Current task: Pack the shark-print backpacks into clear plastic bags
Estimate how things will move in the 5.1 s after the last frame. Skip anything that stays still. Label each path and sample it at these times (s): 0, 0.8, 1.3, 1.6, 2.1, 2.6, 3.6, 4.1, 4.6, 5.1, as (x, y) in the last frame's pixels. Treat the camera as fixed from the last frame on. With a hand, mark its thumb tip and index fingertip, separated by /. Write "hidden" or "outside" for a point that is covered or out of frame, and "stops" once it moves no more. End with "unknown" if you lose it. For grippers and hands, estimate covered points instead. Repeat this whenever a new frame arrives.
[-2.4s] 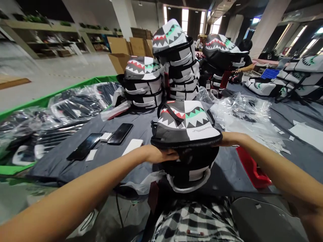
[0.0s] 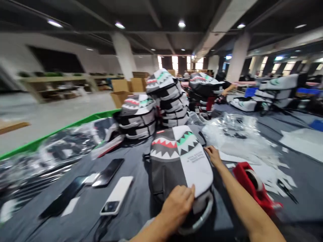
black and white shark-print backpack: (181, 171) (177, 161) (191, 162) (190, 182) (183, 182) (183, 178) (185, 164) (166, 148) (183, 169) (181, 166)
left hand: (194, 196)/(196, 186) (177, 176)/(176, 174) (170, 170)/(168, 166) unknown
right hand: (206, 144)/(205, 150) (210, 188)/(208, 189) (215, 160)/(213, 163) (140, 231)/(147, 232) (162, 233)/(156, 199) (157, 149)/(147, 141) (150, 155)/(156, 158) (152, 131)/(153, 129) (178, 204)/(175, 202) (206, 136)/(206, 141)

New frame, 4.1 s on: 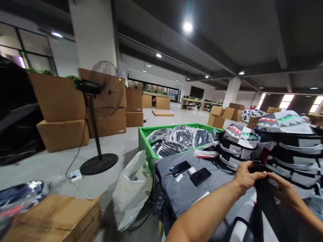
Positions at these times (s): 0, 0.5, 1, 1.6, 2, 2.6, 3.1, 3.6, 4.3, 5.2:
black and white shark-print backpack: (270, 215) outside outside outside outside outside outside outside outside outside
left hand: (274, 175)/(263, 168) (292, 200)/(287, 199) outside outside outside outside (273, 223)/(278, 212) (276, 226)/(271, 220) outside/(300, 236) (297, 235)/(294, 221)
right hand: (264, 180)/(261, 177) outside outside outside outside (305, 229)/(312, 220) outside outside outside outside

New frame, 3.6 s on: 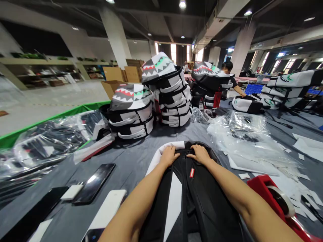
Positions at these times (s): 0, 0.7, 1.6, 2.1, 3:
black and white shark-print backpack: (189, 195) (185, 182) (185, 198) (182, 181) (187, 194)
left hand: (178, 153)/(176, 151) (190, 159)/(187, 148) (187, 148)/(185, 140) (194, 211)/(191, 209) (190, 184)/(189, 168)
right hand: (188, 155)/(191, 150) (197, 145)/(197, 140) (184, 184)/(182, 168) (188, 179)/(185, 171) (189, 216)/(189, 212)

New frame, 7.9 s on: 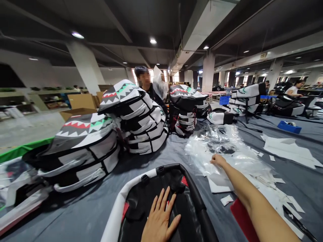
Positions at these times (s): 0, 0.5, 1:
clear plastic bag: (217, 151) (212, 152) (175, 236)
left hand: (177, 215)/(176, 193) (179, 207)/(176, 188) outside
right hand: (209, 160)/(212, 162) (187, 148)/(191, 154) outside

